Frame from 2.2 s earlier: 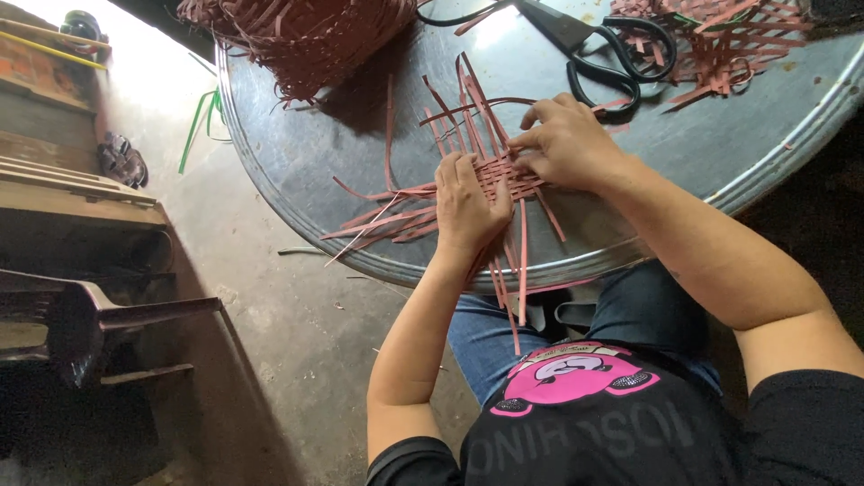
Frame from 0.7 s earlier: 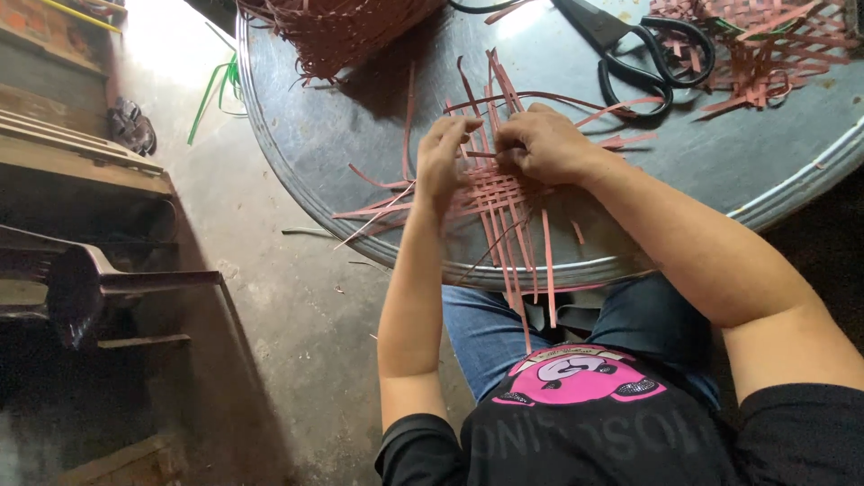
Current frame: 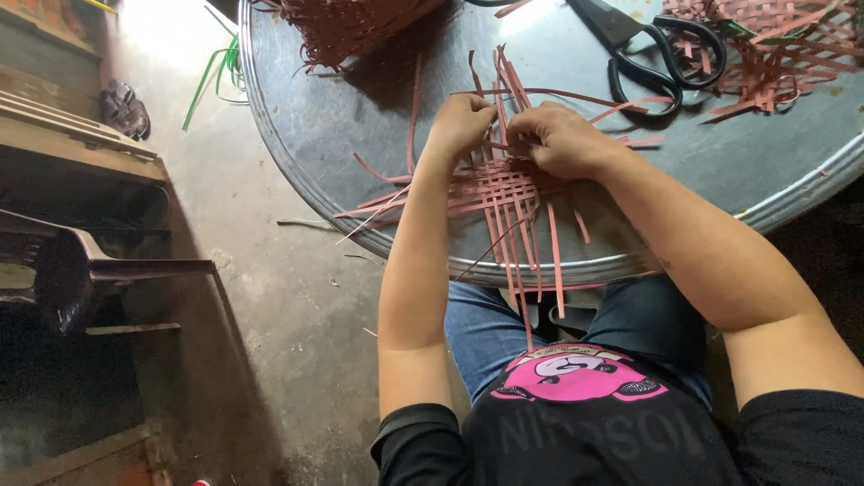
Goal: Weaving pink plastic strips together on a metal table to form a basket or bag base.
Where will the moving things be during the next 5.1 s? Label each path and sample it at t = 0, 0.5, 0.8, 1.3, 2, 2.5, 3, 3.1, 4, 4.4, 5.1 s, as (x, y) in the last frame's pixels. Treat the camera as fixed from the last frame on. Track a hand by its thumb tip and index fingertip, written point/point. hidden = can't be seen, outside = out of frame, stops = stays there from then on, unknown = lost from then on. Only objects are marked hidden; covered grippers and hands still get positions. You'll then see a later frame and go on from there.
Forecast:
left hand: (493, 114)/(498, 116) (502, 125)/(500, 127) (491, 139)/(488, 139) (481, 146)/(480, 147) (468, 136)/(474, 123) (469, 116)/(472, 105) (471, 111)/(467, 96) (473, 108)/(469, 96) (473, 125)/(478, 119) (458, 138)/(473, 135) (460, 140)/(472, 120)
right hand: (528, 144)/(504, 146) (529, 139)/(505, 141) (525, 137)/(509, 143) (513, 138)/(512, 139) (510, 138)/(505, 130) (510, 145)/(506, 137) (512, 147)/(507, 136) (511, 147)/(506, 137) (501, 141)/(495, 139) stops

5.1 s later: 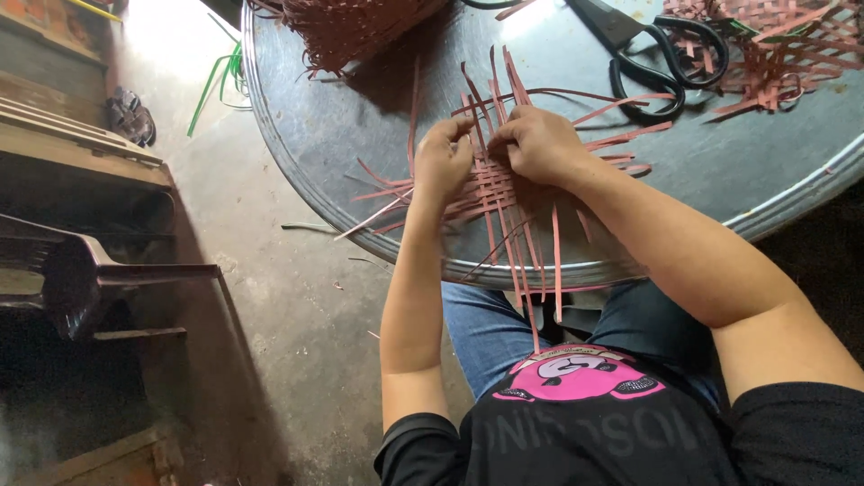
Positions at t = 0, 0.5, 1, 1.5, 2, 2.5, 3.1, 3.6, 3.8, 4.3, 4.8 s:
pink woven strip base: (494, 185) (498, 182) (512, 178) stops
left hand: (461, 143)/(473, 123) (479, 168)/(470, 152) (495, 183)/(473, 155) (494, 185)/(471, 152) (494, 186)/(473, 150) (495, 186)/(475, 152) (495, 187)/(477, 147) (496, 185)/(479, 146) (495, 186)/(479, 151) stops
right hand: (504, 144)/(495, 146) (500, 145)/(495, 145) (552, 124)/(542, 123) (566, 123)/(555, 131) (560, 127)/(548, 134) (570, 127)/(556, 133) (555, 134)/(554, 129) (572, 124)/(555, 131) (568, 123)/(551, 130) (556, 133)/(550, 135) (560, 129)/(546, 138)

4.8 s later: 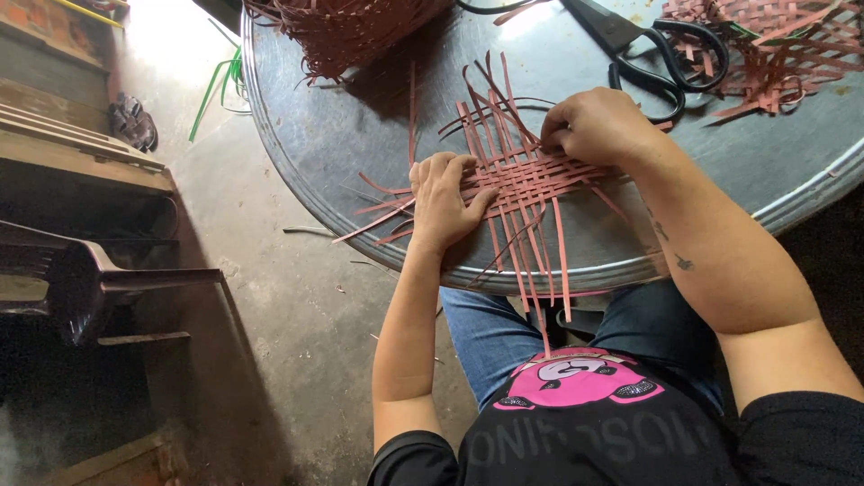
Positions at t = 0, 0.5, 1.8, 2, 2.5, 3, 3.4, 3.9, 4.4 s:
left hand: (496, 191)/(475, 163) (494, 190)/(479, 160) (552, 192)/(524, 153) (552, 194)/(537, 156) (552, 193)/(537, 156) (553, 194)/(541, 152) (555, 193)/(547, 153) stops
right hand: (559, 135)/(545, 144) (565, 135)/(553, 137) (586, 205)/(588, 190) (584, 202)/(585, 191) (585, 202)/(582, 189) (586, 211)/(578, 194) (583, 209)/(577, 193) stops

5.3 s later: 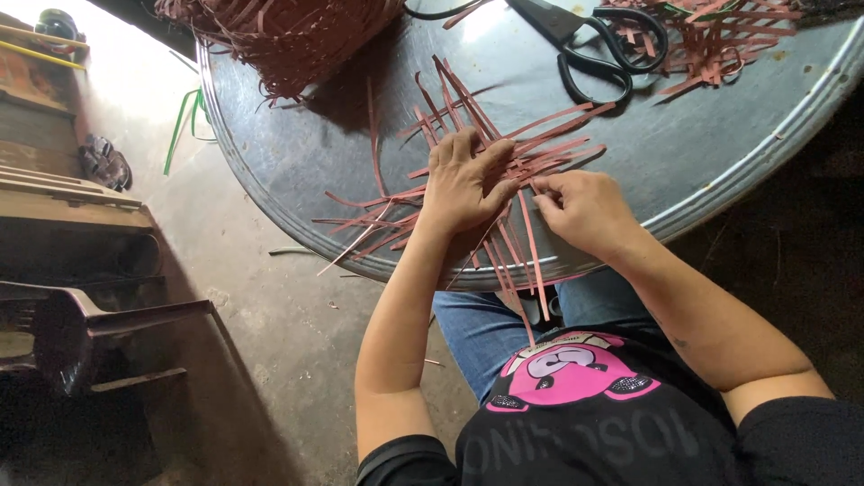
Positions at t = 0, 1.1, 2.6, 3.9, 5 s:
pink woven strip base: (489, 173) (494, 172) (497, 171) (471, 187) (473, 185)
left hand: (520, 188)/(509, 145) (520, 186)/(505, 148) (518, 190)/(505, 138) (434, 169)/(429, 166) (411, 183)/(414, 187)
right hand: (537, 196)/(535, 187) (529, 198)/(527, 193) (525, 193)/(511, 148) (521, 203)/(501, 147) (520, 201)/(504, 144)

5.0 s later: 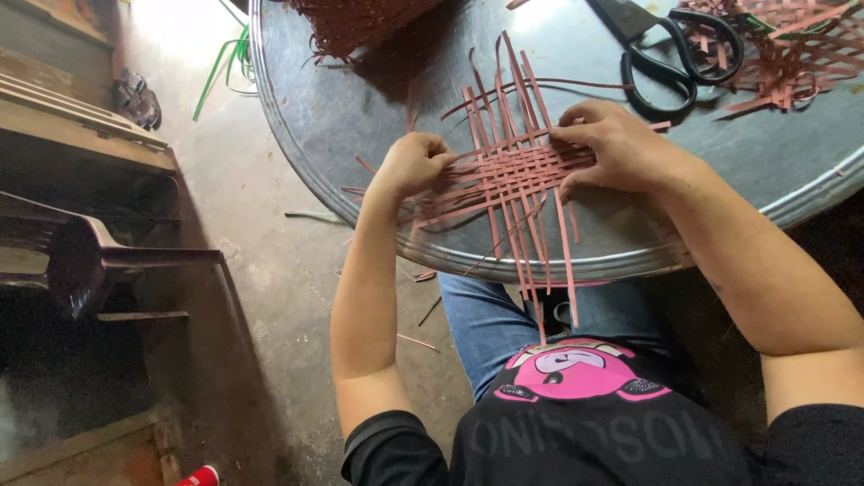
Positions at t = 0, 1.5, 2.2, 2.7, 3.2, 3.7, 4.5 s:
left hand: (449, 160)/(450, 165) (511, 166)/(501, 146) (512, 166)/(501, 153) (514, 167)/(502, 158) stops
right hand: (560, 195)/(552, 134) (562, 189)/(544, 138) (539, 188)/(529, 138) (541, 183)/(537, 132) stops

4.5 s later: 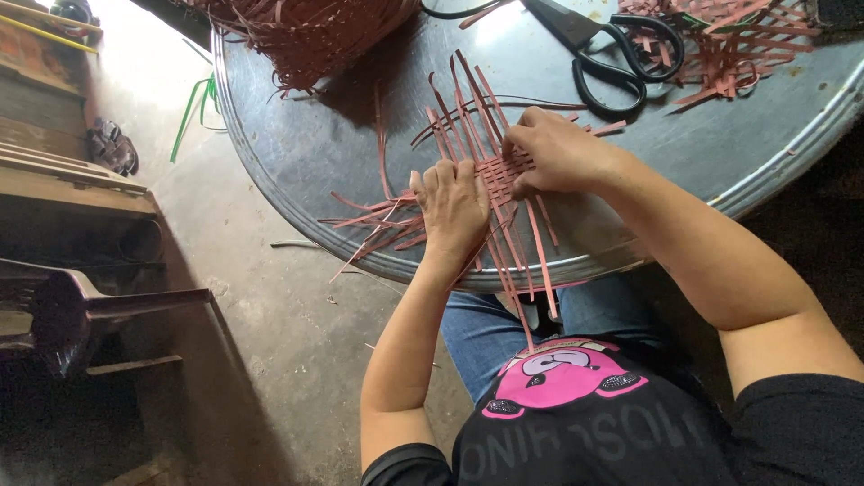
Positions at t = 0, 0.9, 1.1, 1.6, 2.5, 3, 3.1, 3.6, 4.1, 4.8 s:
left hand: (482, 181)/(470, 177) (520, 212)/(486, 163) (521, 213)/(487, 163) (532, 205)/(508, 156) (531, 203)/(523, 158) (533, 202)/(524, 157) (533, 202)/(521, 158) (534, 203)/(529, 162) (538, 205)/(522, 165) (535, 206)/(519, 168)
right hand: (512, 191)/(501, 148) (534, 202)/(510, 155) (534, 202)/(515, 153) (533, 190)/(520, 152) (534, 197)/(516, 146) (533, 193)/(513, 147) (533, 192)/(512, 147) (531, 193)/(516, 145) (534, 191)/(514, 144) (518, 79)/(521, 67)

